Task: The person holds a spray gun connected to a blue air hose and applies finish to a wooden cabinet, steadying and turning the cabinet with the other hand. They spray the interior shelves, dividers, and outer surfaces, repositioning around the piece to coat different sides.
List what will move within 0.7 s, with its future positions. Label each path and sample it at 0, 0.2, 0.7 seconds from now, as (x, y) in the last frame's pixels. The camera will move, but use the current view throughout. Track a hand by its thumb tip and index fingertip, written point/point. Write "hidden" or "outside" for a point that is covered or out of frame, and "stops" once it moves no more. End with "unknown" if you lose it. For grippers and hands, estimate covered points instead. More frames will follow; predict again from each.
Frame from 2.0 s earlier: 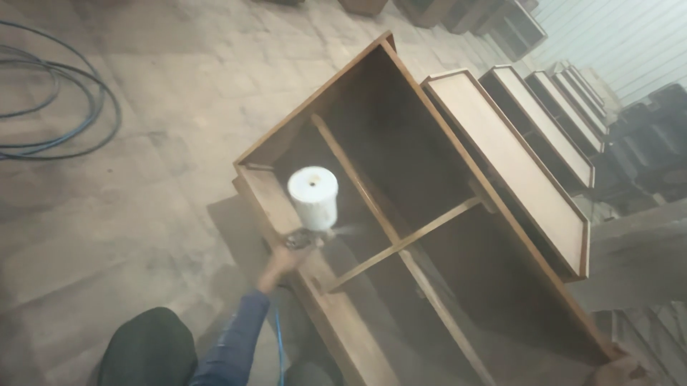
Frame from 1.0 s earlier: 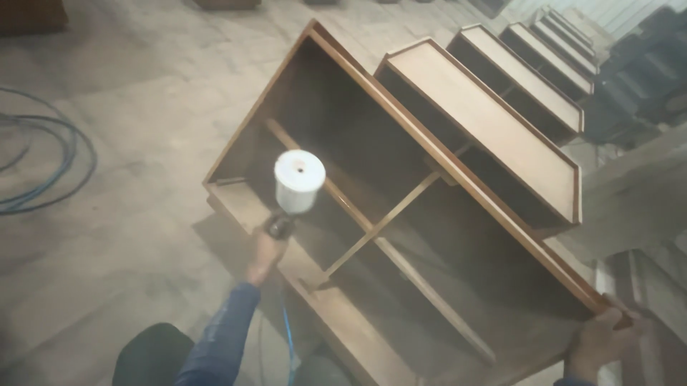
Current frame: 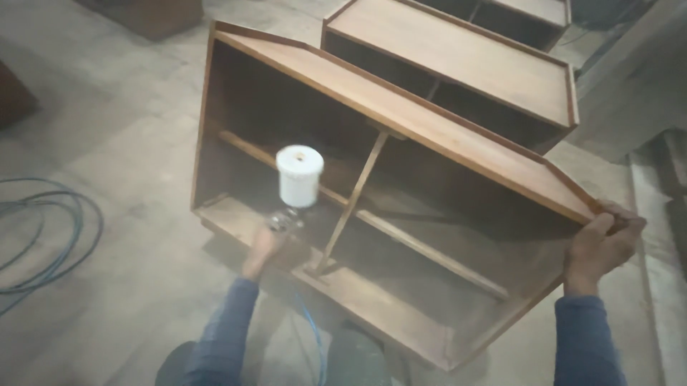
spray gun with white cup: (296, 190) (261, 166) (281, 180)
blue air hose: (316, 332) (309, 341) (299, 358)
left hand: (298, 228)/(293, 225) (262, 207)/(256, 195) (283, 224)/(273, 222)
right hand: (607, 228)/(605, 214) (607, 232)/(608, 216) (609, 243)/(609, 230)

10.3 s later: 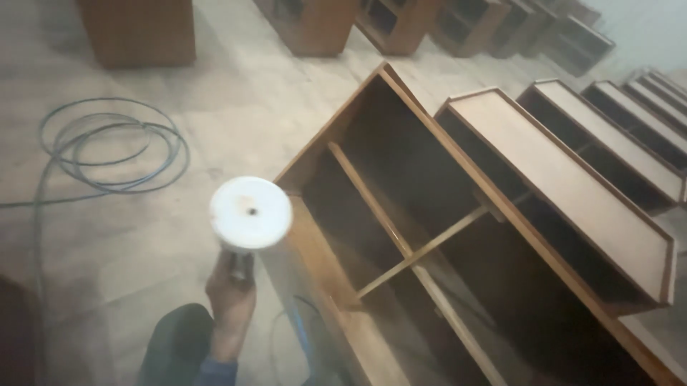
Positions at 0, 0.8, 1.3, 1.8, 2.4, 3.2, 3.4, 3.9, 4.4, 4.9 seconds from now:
spray gun with white cup: (248, 227) (202, 233) (211, 232) (212, 245) (260, 254) (448, 320) (482, 350) (368, 272) (454, 305) (447, 310)
blue air hose: (303, 335) (323, 354) (317, 353) (334, 363) outside outside outside outside outside outside
left hand: (251, 260)/(240, 244) (236, 267)/(228, 259) (240, 270)/(231, 261) (255, 283)/(250, 266) (298, 315)/(304, 299) (454, 378)/(453, 360) outside (418, 312)/(412, 314) (480, 365)/(476, 349) (464, 348)/(461, 334)

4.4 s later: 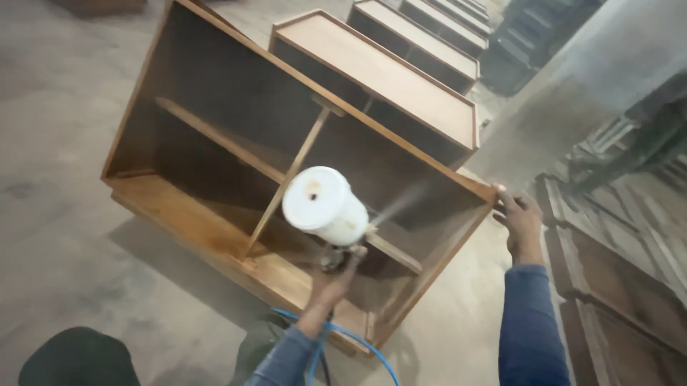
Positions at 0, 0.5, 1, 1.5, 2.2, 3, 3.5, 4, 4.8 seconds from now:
spray gun with white cup: (330, 217) (326, 223) (267, 207) (331, 205) (345, 202) (332, 193) (369, 202) (348, 193) (376, 202)
wooden cabinet with shelves: (290, 178) (286, 179) (287, 174) (283, 182) (282, 184) (286, 183) (298, 183) (319, 186) (322, 189)
blue air hose: (354, 337) (355, 320) (371, 304) (382, 315) (385, 313) (377, 308) (382, 334) (366, 319) (375, 327)
left hand: (362, 252)/(357, 243) (346, 246)/(343, 237) (314, 224)/(306, 220) (364, 237)/(359, 234) (373, 236)/(369, 232) (352, 231)/(343, 221) (374, 242)/(366, 234) (352, 231)/(342, 217) (377, 238)/(365, 230)
right hand: (499, 187)/(499, 194) (496, 187)/(494, 193) (495, 188)/(493, 194) (498, 190)/(498, 195) (501, 192)/(497, 198) (498, 195)/(493, 197) (496, 200)/(491, 201) stops

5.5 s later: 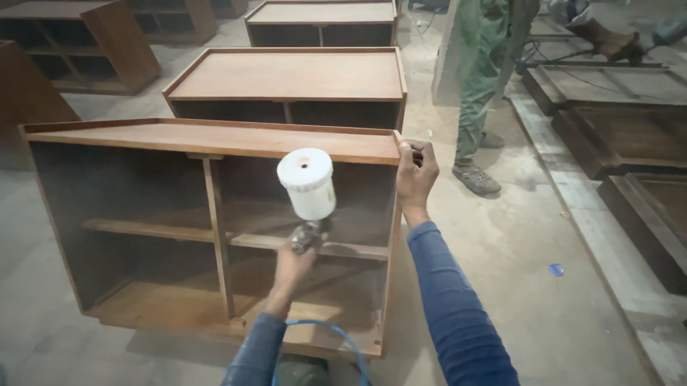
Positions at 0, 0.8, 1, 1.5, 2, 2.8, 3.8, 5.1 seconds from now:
spray gun with white cup: (309, 197) (300, 183) (262, 172) (293, 171) (247, 174) (251, 178) (213, 229) (214, 206)
wooden cabinet with shelves: (220, 234) (213, 235) (207, 233) (206, 234) (209, 238) (205, 218) (188, 231) (221, 231)
blue air hose: (341, 332) (313, 328) (286, 349) (286, 335) (214, 365) (220, 369) (222, 382) (235, 355)
left hand: (313, 237)/(307, 228) (300, 230)/(295, 221) (267, 224)/(263, 215) (284, 226)/(280, 212) (229, 230)/(219, 211) (229, 247)/(227, 236) (209, 311)/(215, 288) (249, 262)/(250, 272)
right hand: (408, 143)/(406, 146) (404, 147)/(402, 150) (405, 148)/(401, 152) (403, 147)/(401, 152) (405, 145)/(400, 150) (405, 148)/(402, 153) (410, 142)/(410, 149) (421, 141)/(421, 141)

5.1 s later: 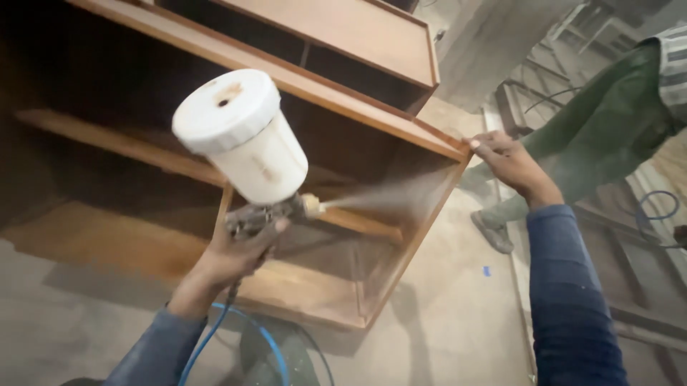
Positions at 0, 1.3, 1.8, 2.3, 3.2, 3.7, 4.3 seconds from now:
spray gun with white cup: (254, 159) (272, 153) (278, 162) (309, 163) (255, 181) (306, 174) (307, 179)
blue air hose: (263, 332) (221, 322) (308, 271) (250, 334) (295, 308) (304, 308) (306, 295)
left hand: (288, 232)/(282, 242) (284, 213)/(287, 208) (289, 216)/(287, 214) (305, 209)/(300, 193) (282, 230)/(281, 236) (305, 214)/(302, 202) (304, 217)/(301, 203)
right hand: (475, 145)/(468, 144) (469, 164)/(462, 158) (469, 161)/(463, 155) (469, 158)/(463, 156) (466, 163)/(460, 156) stops

